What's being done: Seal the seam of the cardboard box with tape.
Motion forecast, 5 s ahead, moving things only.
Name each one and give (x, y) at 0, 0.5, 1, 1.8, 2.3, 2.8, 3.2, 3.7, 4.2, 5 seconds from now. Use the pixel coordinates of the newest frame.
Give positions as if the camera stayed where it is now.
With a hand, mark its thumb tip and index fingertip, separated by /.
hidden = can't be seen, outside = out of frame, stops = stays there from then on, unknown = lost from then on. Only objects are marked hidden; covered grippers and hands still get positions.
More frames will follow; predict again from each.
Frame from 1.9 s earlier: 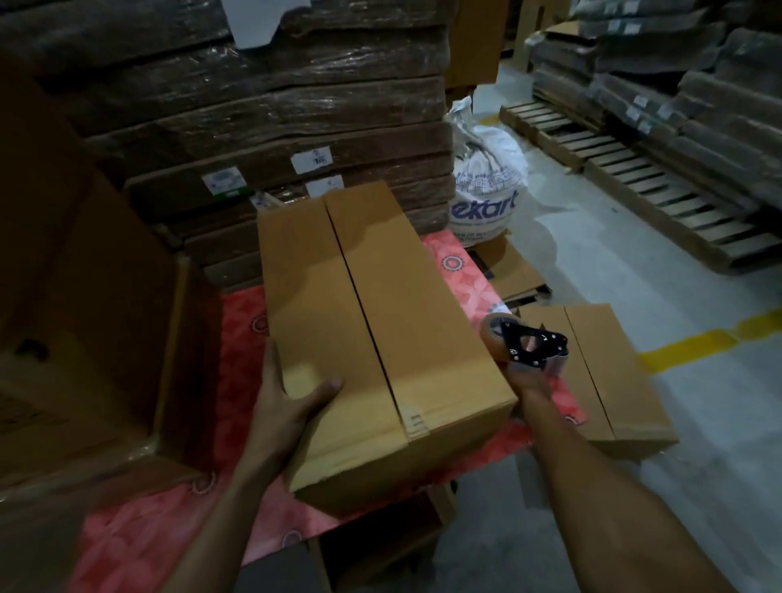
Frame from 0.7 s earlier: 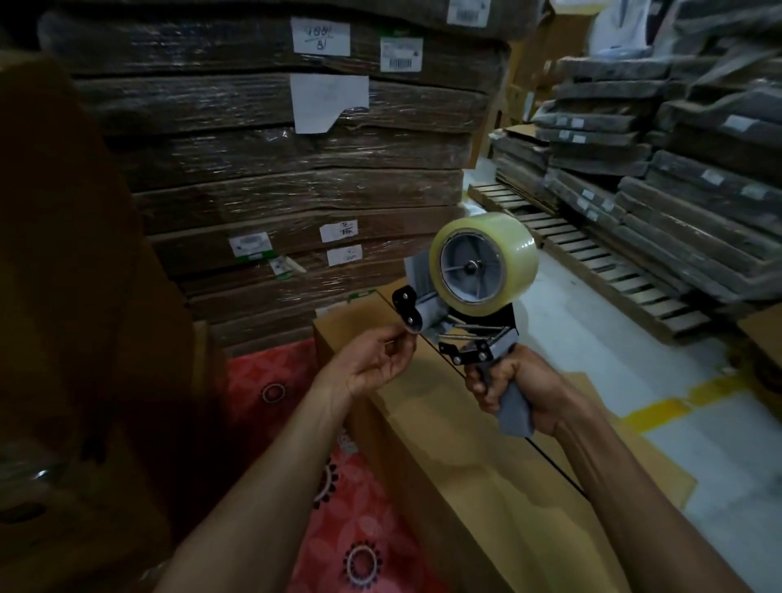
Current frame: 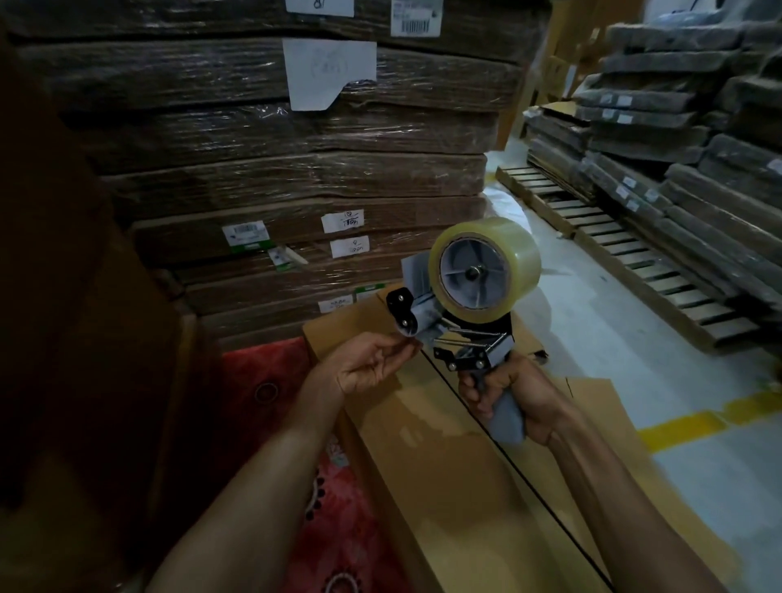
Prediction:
long brown cardboard box: (477, 452) (477, 452) (477, 452) (458, 423) (453, 431) (448, 421) (447, 423) (410, 390) (405, 371) (413, 378)
handheld tape dispenser with clear tape: (470, 312) (467, 302) (454, 338) (437, 329) (426, 313) (502, 409) (477, 385) (441, 341) (503, 394) (612, 507)
left hand: (402, 344)/(417, 344) (406, 321)/(401, 314) (375, 268)/(371, 278) (375, 297)/(374, 300) (384, 294)/(384, 289) (387, 268)/(369, 277) (422, 307)/(383, 280) (382, 277)/(348, 257) (435, 353)/(397, 313) (449, 350)/(401, 322)
right hand: (479, 405)/(462, 379) (471, 386)/(455, 378) (462, 418)/(466, 415) (446, 399)/(450, 400) (431, 367)/(434, 380) (514, 487)/(513, 503) (491, 458)/(493, 469) (465, 399)/(468, 414) (528, 479)/(538, 490) outside

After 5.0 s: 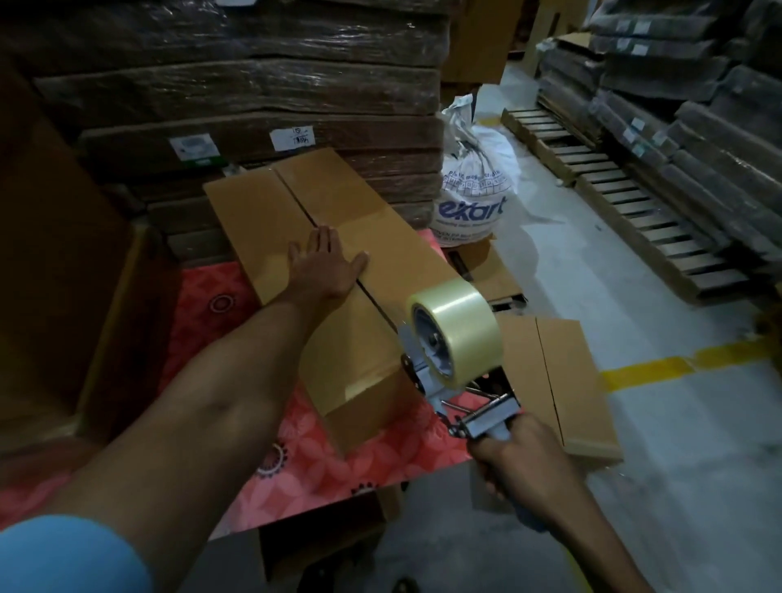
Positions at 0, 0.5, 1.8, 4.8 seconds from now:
long brown cardboard box: (338, 281) (348, 289) (336, 291) (287, 250)
handheld tape dispenser with clear tape: (458, 364) (471, 383) (531, 384) (482, 370)
left hand: (364, 251)/(326, 227) (422, 299)/(379, 260) (412, 369)/(420, 298) unknown
right hand: (477, 452)/(485, 472) (480, 464)/(484, 474) (505, 439)/(510, 447) (408, 254)/(434, 242)

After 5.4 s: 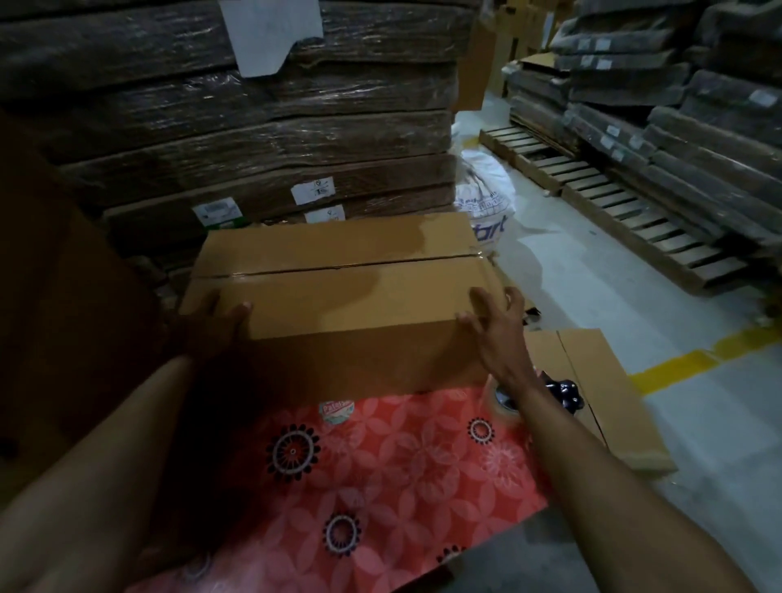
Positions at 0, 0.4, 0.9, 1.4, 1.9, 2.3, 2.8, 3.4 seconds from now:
long brown cardboard box: (348, 300) (389, 338) (391, 410) (406, 463) (438, 452) (445, 448) (409, 402) (446, 415)
handheld tape dispenser with clear tape: (550, 395) (550, 395) (550, 395) (550, 395) (546, 408) (543, 376) (568, 302) (356, 378)
left hand: (237, 308)/(205, 298) (309, 394)/(265, 396) (328, 434)/(285, 393) (377, 500)/(326, 452) (414, 494)/(357, 441) (432, 502)/(413, 431) (411, 454)/(416, 395) (336, 468)/(367, 479)
right hand: (461, 309)/(472, 290) (437, 324)/(465, 298) (434, 382)/(469, 330) (450, 398)/(457, 356) (545, 480)/(555, 482) (563, 411)/(562, 433) (566, 407)/(566, 391) (481, 469)/(452, 452)

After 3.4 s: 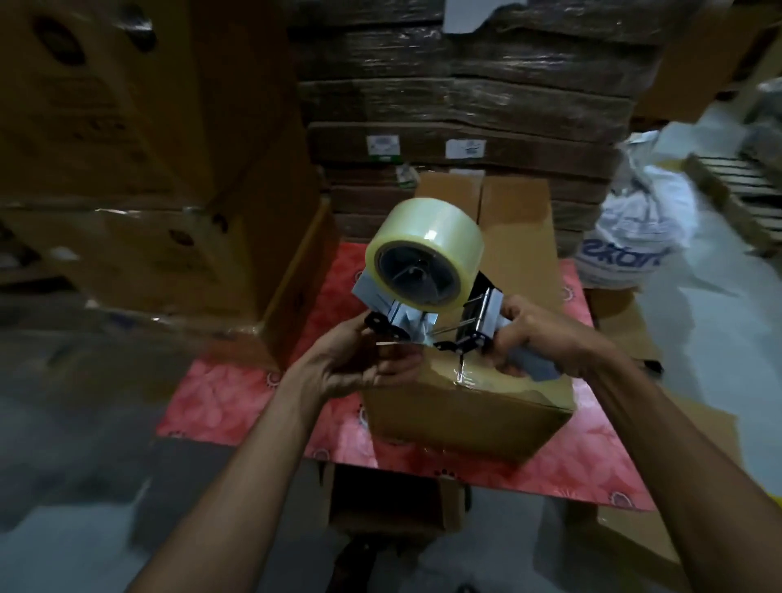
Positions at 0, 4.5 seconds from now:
long brown cardboard box: (483, 312) (527, 314)
handheld tape dispenser with clear tape: (430, 281) (555, 434)
left hand: (389, 324)/(407, 340) (463, 324)/(432, 319)
right hand: (492, 362)/(476, 343) (621, 497)/(647, 507)

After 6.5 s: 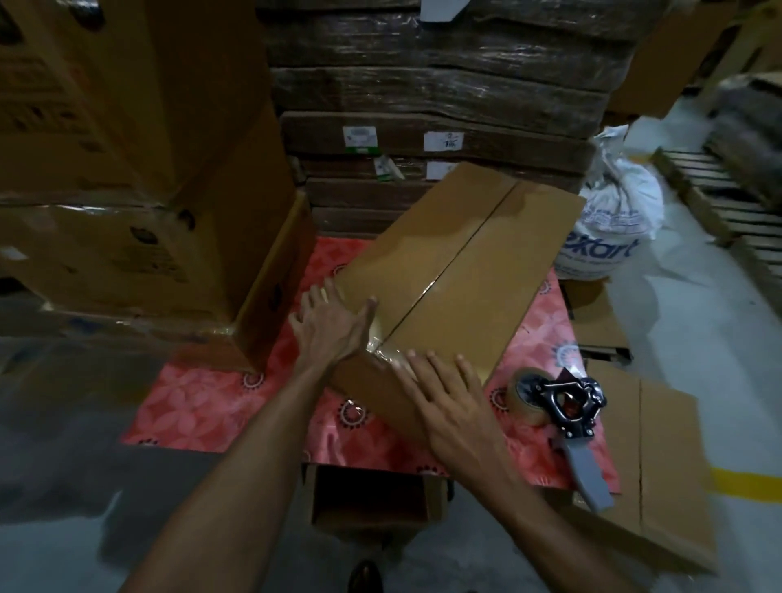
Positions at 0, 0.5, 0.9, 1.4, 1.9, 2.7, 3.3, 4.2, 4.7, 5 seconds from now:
long brown cardboard box: (440, 287) (433, 303) (421, 290) (431, 256) (447, 247) (449, 278) (453, 305) (467, 326) (458, 328) (465, 319)
handheld tape dispenser with clear tape: (562, 410) (562, 410) (562, 410) (562, 410) (562, 410) (562, 410) (574, 406) (674, 294) (564, 285) (469, 302)
left hand: (372, 294)/(324, 279) (354, 308)/(323, 325) (361, 289)/(358, 277) (429, 261)/(425, 241) (345, 177)/(334, 188) (391, 271)/(373, 269) (419, 342)/(370, 310) (447, 373)/(392, 339) (429, 309)/(419, 333) (411, 351)/(447, 371)
right hand: (432, 408)/(407, 359) (493, 384)/(535, 365) (504, 316)/(539, 288) (559, 256)/(576, 245) (547, 288)/(562, 256) (486, 292)/(518, 276) (583, 423)/(605, 434) (634, 363)/(644, 366) (591, 403)/(575, 398) (540, 407)/(519, 389)

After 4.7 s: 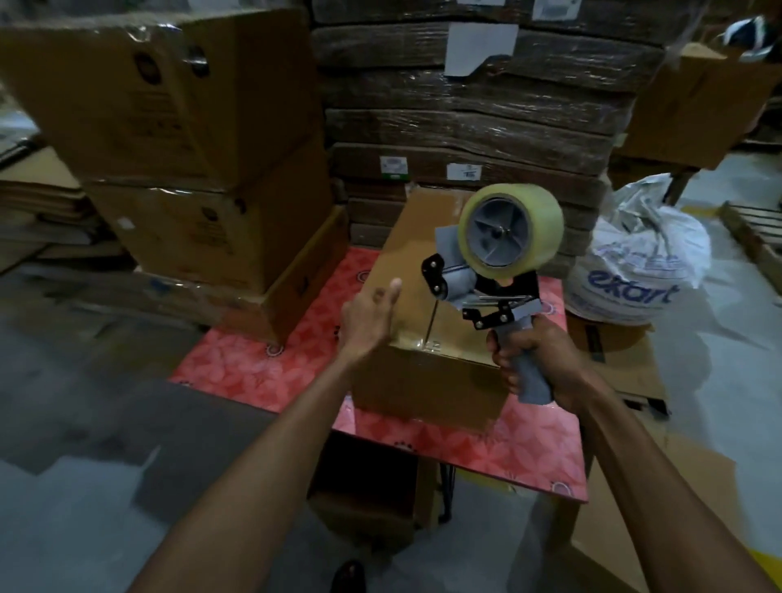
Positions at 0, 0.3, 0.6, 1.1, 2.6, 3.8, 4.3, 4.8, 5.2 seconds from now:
long brown cardboard box: (434, 312) (439, 303) (439, 303) (439, 303) (465, 283) hidden (438, 274) (436, 267) (429, 269)
handheld tape dispenser with clear tape: (499, 267) (423, 274) (396, 275) (372, 294) (403, 309) (394, 289) (458, 315) (427, 307) (486, 345)
left hand: (398, 280)/(394, 304) (377, 308)/(400, 325) (359, 317)/(370, 317) (333, 331)/(336, 328) (367, 329)/(372, 321) unknown
right hand: (501, 354)/(494, 352) (461, 352)/(452, 342) (439, 350)/(427, 335) (419, 352)/(421, 353) (459, 343)/(474, 338) (447, 341)/(455, 341) (522, 373)/(526, 380) (476, 356)/(464, 364) (552, 422)/(561, 417)

